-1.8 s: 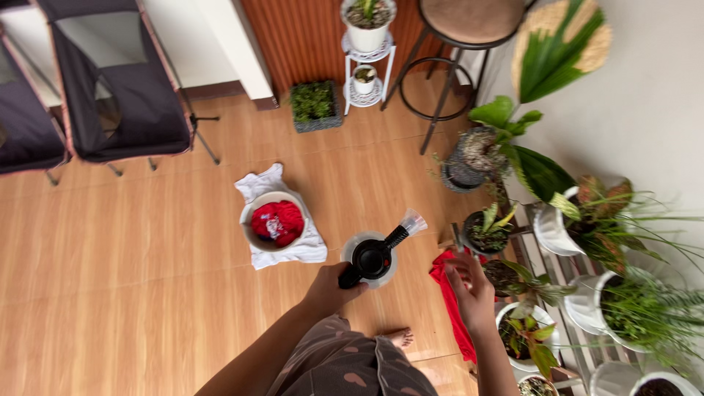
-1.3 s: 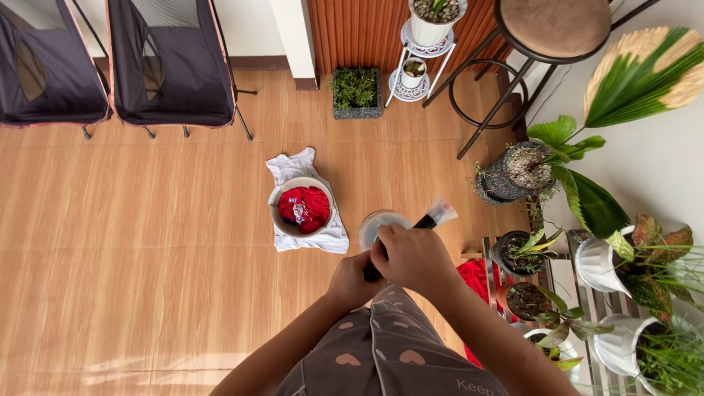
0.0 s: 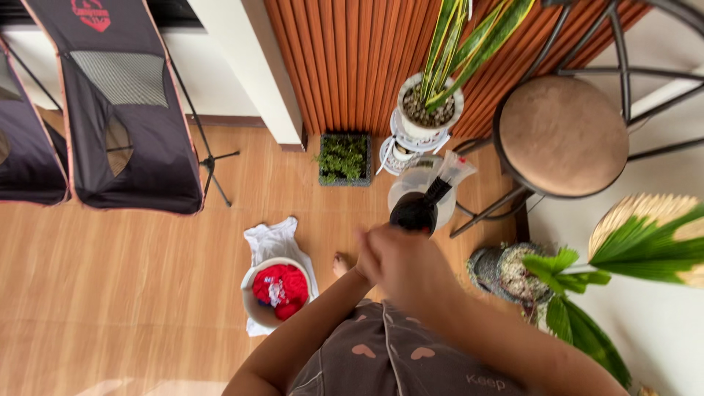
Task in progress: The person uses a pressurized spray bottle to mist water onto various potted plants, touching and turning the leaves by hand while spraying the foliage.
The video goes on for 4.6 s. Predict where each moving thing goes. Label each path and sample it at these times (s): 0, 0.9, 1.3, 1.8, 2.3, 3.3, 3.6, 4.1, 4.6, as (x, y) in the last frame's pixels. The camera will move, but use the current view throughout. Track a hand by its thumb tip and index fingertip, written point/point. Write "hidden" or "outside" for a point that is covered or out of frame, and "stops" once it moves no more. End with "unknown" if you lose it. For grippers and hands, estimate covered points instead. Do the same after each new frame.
white pump spray bottle with black top: (419, 206) (455, 47) (439, 80) (451, 83) (453, 84) (456, 85) (457, 87) (459, 84) (459, 81)
left hand: (406, 240)/(409, 237) (394, 87)/(419, 96) (428, 80)/(429, 100) (445, 75)/(442, 94) (449, 78)/(446, 94) (450, 76)/(447, 93) stops
right hand: (364, 244)/(381, 250) (416, 36)/(431, 51) (501, 62)/(504, 52) (453, 61)/(451, 60) (449, 64)/(447, 62) (440, 77)/(443, 77) (454, 63)/(455, 62) (441, 69)/(445, 66) (454, 62)/(453, 62)

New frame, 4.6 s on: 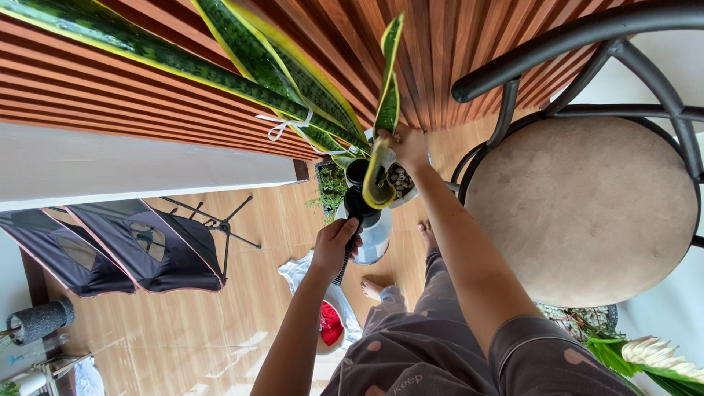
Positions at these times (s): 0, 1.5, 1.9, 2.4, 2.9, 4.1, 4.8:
white pump spray bottle with black top: (364, 218) (303, 288) (268, 311) (263, 304) (258, 314) (352, 251) (353, 254)
left hand: (353, 220)/(359, 235) (336, 287)/(326, 289) (314, 307)/(303, 297) (315, 298)/(309, 294) (292, 309)/(287, 294) (357, 254)/(361, 269) (358, 260)/(362, 274)
right hand: (385, 135)/(385, 132) (262, 309)/(277, 275) (236, 377)/(237, 357) (195, 369)/(218, 352) outside/(185, 386) (404, 144)/(402, 143) (404, 147)/(399, 147)

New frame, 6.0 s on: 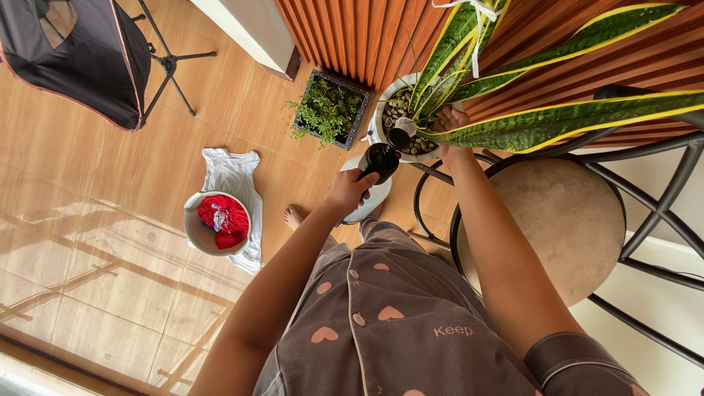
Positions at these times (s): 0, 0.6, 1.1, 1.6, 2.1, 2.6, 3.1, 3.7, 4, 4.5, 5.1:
white pump spray bottle with black top: (373, 174) (373, 175) (334, 173) (72, 215) outside outside outside outside outside outside outside
left hand: (376, 174)/(369, 190) (376, 181)/(368, 192) (352, 191)/(344, 182) (166, 201)/(161, 201) outside outside outside outside outside outside outside
right hand: (455, 110)/(445, 107) (467, 135)/(456, 145) (319, 170)/(313, 152) outside outside outside outside outside outside outside outside

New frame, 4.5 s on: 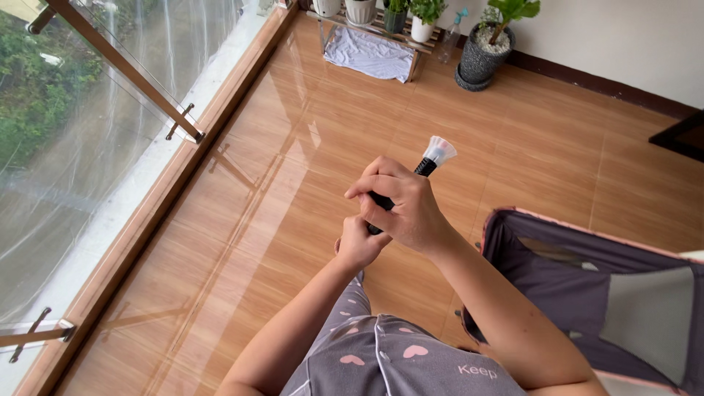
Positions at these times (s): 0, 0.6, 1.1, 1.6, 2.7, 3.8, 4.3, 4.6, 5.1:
white pump spray bottle with black top: (394, 198) outside outside outside outside outside outside outside outside
left hand: (389, 232)/(387, 221) (337, 42)/(345, 40) outside outside outside outside outside outside outside
right hand: (356, 192)/(351, 191) outside outside outside outside outside outside outside outside

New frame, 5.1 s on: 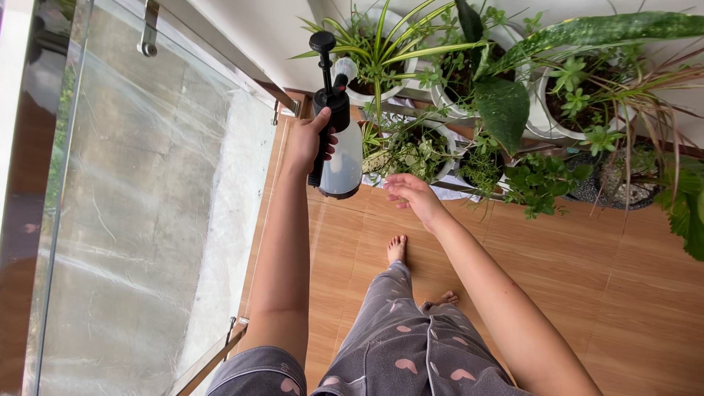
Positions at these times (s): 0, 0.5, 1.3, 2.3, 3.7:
white pump spray bottle with black top: (337, 137) (374, 168) (614, 341) (636, 283) (545, 208)
left hand: (327, 109)/(331, 132) (377, 188)/(365, 193) (597, 364)/(584, 347) (606, 293)/(595, 285) (547, 210)/(536, 213)
right hand: (393, 186)/(388, 180) (428, 209)/(443, 179) (629, 356)/(656, 335) (673, 294)/(681, 275) (570, 163)/(593, 150)

